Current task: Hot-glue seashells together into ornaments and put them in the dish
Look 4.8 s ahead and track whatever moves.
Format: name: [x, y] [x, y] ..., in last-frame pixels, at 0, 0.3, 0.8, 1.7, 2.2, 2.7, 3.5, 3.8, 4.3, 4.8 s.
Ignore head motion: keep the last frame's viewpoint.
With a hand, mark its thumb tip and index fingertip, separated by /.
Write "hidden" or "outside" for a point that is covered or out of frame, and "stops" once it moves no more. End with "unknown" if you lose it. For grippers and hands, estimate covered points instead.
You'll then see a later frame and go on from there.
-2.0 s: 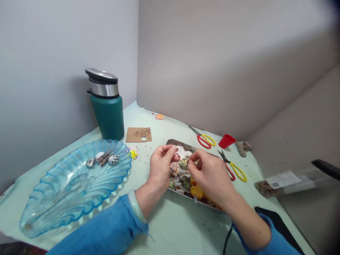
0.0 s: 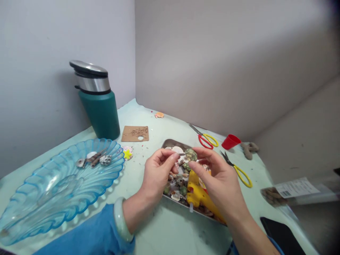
small metal pin clasp: [181, 154] [181, 157] [179, 157] [184, 159] [185, 162] [186, 162] hidden hidden hidden hidden
left hand: [179, 153]/[176, 156] [180, 154]/[178, 157] [180, 154]/[178, 157] [186, 160]/[183, 161] [184, 164]/[184, 166] [185, 165]/[187, 166] [183, 165]/[188, 165] [183, 164]/[188, 165] [184, 163]/[189, 165] [188, 163]/[179, 149]
right hand: [192, 162]/[193, 151] [190, 163]/[192, 153] [189, 164]/[189, 155] [194, 166]/[191, 158] [191, 166]/[192, 157] [192, 166]/[190, 156] [193, 166]/[189, 158] [193, 167]/[188, 159] [192, 167]/[188, 160] [194, 163]/[191, 155]

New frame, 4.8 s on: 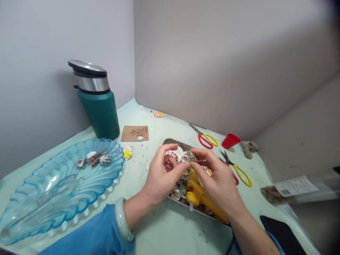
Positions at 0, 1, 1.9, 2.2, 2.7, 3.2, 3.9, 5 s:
green speckled seashell: [192, 157] [184, 160] [185, 161] [185, 160] [185, 159] [187, 158] [189, 161] [190, 162]
small metal pin clasp: hidden [184, 157] [190, 161] [190, 161] [191, 161] [186, 160] [185, 161] hidden
left hand: [188, 162]/[179, 148] [182, 150]/[187, 163] [192, 166]/[187, 157] [193, 168]/[186, 159] [191, 164]/[186, 158] [186, 160]/[190, 152] [188, 161]/[188, 158] [188, 160]/[184, 164]
right hand: [193, 162]/[191, 154] [189, 162]/[185, 161] [197, 162]/[194, 164] [197, 162]/[194, 165] [197, 161]/[194, 163] [193, 166]/[188, 155] [191, 167]/[186, 157] [193, 167]/[190, 157]

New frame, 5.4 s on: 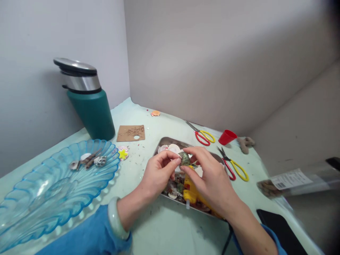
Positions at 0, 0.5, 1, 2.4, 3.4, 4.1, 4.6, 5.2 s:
small metal pin clasp: hidden hidden [183, 157] [183, 160] [189, 162] hidden hidden hidden
left hand: [182, 160]/[179, 161] [181, 159]/[178, 160] [183, 162]/[180, 160] [184, 159]/[182, 158] [188, 166]/[185, 164] [186, 161]/[186, 159] [193, 173]/[188, 163] [193, 171]/[188, 175]
right hand: [186, 166]/[184, 153] [188, 165]/[185, 155] [189, 161]/[184, 153] [187, 166]/[175, 155] [191, 165]/[180, 160] [195, 160]/[197, 166] [193, 160]/[199, 169] [187, 164]/[190, 172]

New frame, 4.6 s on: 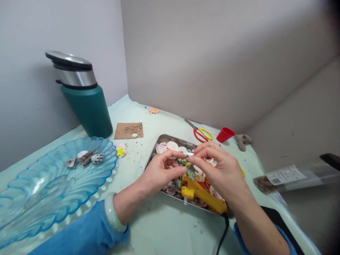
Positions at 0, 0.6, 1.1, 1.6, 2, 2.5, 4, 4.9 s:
left hand: [190, 169]/[186, 160] [191, 168]/[186, 172] [188, 165]/[186, 168] [181, 155]/[184, 155] [184, 158]/[183, 158] [190, 167]/[183, 162] [184, 163]/[182, 166] [187, 163]/[185, 165]
right hand: [191, 157]/[197, 165] [185, 161]/[187, 169] [189, 161]/[189, 166] [195, 154]/[195, 161] [195, 155]/[195, 161] [191, 157]/[191, 165] [189, 155]/[188, 164] [187, 159]/[186, 165]

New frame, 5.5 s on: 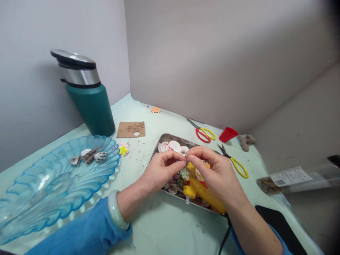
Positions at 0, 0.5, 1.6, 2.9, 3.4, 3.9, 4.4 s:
left hand: [189, 163]/[186, 164] [189, 162]/[185, 165] [188, 161]/[183, 163] [186, 157]/[184, 154] [184, 154]/[182, 155] [189, 162]/[190, 160] [205, 182]/[206, 178]
right hand: [191, 156]/[188, 161] [190, 158]/[187, 161] [189, 157]/[186, 161] [193, 156]/[191, 160] [190, 157]/[188, 161] [208, 155]/[205, 160] outside

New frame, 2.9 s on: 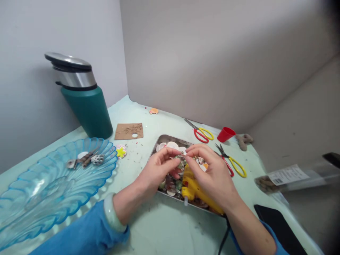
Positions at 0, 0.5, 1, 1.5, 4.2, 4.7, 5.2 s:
green speckled seashell: [181, 158] [179, 156] hidden hidden outside outside outside
small metal pin clasp: [182, 157] [180, 156] hidden hidden outside outside outside
left hand: [183, 158]/[181, 156] [181, 155]/[180, 156] [186, 164]/[187, 162] [202, 184]/[203, 179] outside outside outside
right hand: [190, 157]/[188, 161] [187, 159]/[185, 162] [204, 156]/[202, 162] outside unknown

